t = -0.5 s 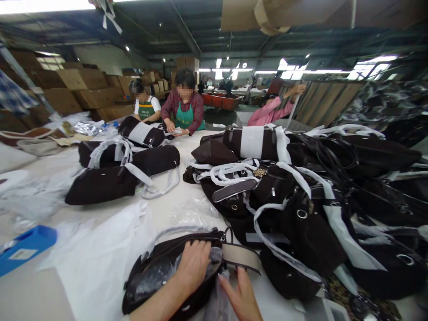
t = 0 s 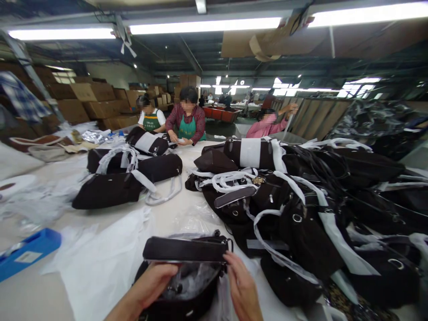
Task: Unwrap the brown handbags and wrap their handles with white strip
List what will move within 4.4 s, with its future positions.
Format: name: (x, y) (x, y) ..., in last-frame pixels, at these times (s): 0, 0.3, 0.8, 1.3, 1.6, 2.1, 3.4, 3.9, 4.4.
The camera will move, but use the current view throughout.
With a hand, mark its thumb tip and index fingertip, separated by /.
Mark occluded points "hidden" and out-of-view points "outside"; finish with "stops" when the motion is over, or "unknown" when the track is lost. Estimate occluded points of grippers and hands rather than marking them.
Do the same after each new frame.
dark brown handbag with white-wrapped handles: (182, 278) (183, 278) (180, 283) (176, 283) (176, 283) (183, 280) (198, 281) (190, 293) (191, 298)
left hand: (172, 266)/(180, 241) (158, 262)/(155, 248) (215, 267)/(215, 262) (210, 257)/(209, 251) (209, 253)/(208, 249) (190, 252)/(190, 246) (182, 242)/(180, 227) (177, 235)/(177, 237) (173, 263)/(171, 271)
right hand: (231, 266)/(225, 253) (235, 248)/(234, 250) (207, 292)/(194, 291) (232, 263)/(230, 241) (226, 272)/(220, 238) (236, 254)/(224, 243) unknown

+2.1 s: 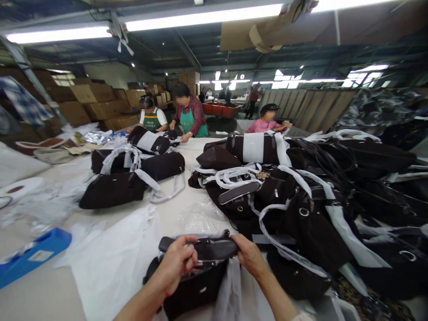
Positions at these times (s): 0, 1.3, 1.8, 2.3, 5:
dark brown handbag with white-wrapped handles: (191, 276) (206, 277) (199, 289) (200, 294) (172, 287)
left hand: (197, 249)/(197, 243) (189, 239)/(186, 225) (183, 233)/(184, 235) (181, 260)/(179, 267) (178, 252)/(182, 259)

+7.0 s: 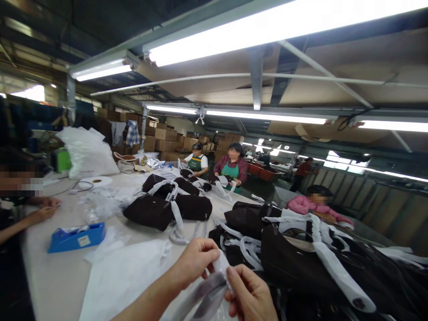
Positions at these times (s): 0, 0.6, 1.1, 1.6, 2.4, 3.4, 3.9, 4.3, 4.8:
white serrated tie strip: (221, 264) (220, 265) (220, 269) (221, 278) (222, 259) (234, 262) (236, 246) outside (223, 244)
left hand: (223, 255)/(219, 260) (220, 259)/(217, 266) (217, 264)/(215, 277) (217, 271)/(218, 294) (221, 255)/(222, 264) (240, 282)/(239, 289) (236, 271)/(238, 268) outside (231, 258)/(227, 255)
right hand: (227, 266)/(227, 286) (219, 268)/(219, 286) (218, 268)/(220, 282) (218, 272)/(219, 277) (218, 262)/(222, 275) (233, 248)/(232, 260) (243, 258)/(243, 236) outside/(265, 318) outside/(271, 305)

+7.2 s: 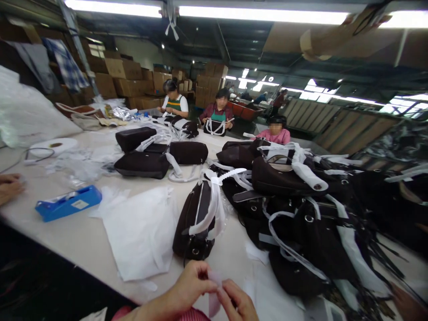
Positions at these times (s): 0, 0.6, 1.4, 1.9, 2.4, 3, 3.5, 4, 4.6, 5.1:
small translucent white sleeve: (214, 292) (208, 289) (211, 260) (214, 275) (216, 285) (220, 298) (221, 308) (228, 290) (222, 288) (227, 315)
left hand: (214, 290)/(211, 285) (213, 291)/(201, 282) (192, 243)/(187, 245) (196, 259)/(190, 253) (191, 254)/(201, 255) unknown

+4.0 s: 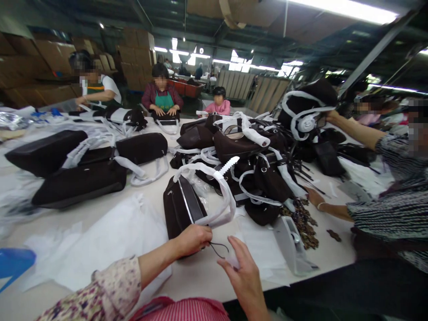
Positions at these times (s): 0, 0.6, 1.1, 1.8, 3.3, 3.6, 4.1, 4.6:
small translucent white sleeve: (232, 260) (227, 261) (237, 277) (224, 266) (222, 253) stops
left hand: (208, 246)/(205, 249) (218, 256)/(219, 259) (221, 256)/(221, 260) (219, 259)/(218, 262) (211, 251)/(226, 240) (207, 244)/(217, 242) (211, 243)/(210, 245) (209, 244)/(211, 244)
right hand: (223, 259)/(228, 241) (223, 259)/(218, 259) (226, 281)/(231, 263) (217, 272)/(221, 258) (222, 255)/(217, 256) (219, 246)/(218, 257) stops

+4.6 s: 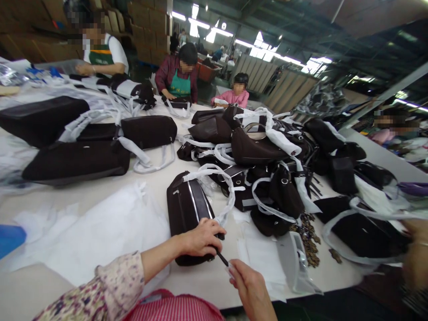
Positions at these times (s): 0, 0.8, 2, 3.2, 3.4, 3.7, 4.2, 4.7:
dark brown handbag with white-wrapped handles: (191, 218) (191, 218) (189, 229) (198, 252) (197, 254) (199, 251) (201, 247) (202, 242)
small translucent white sleeve: (231, 270) (238, 272) (222, 280) outside outside (185, 318) (188, 309) (191, 312)
left hand: (217, 256)/(219, 256) (220, 254)/(219, 255) (220, 268)/(225, 280) outside outside outside (184, 315)/(189, 312) (188, 313)/outside
right hand: (229, 266)/(225, 272) (246, 258)/(243, 260) (217, 259)/(215, 255) (192, 303)/(183, 310) (192, 304)/(185, 312) (192, 304)/(186, 313) (195, 299)/(184, 309) (196, 296)/(191, 303)

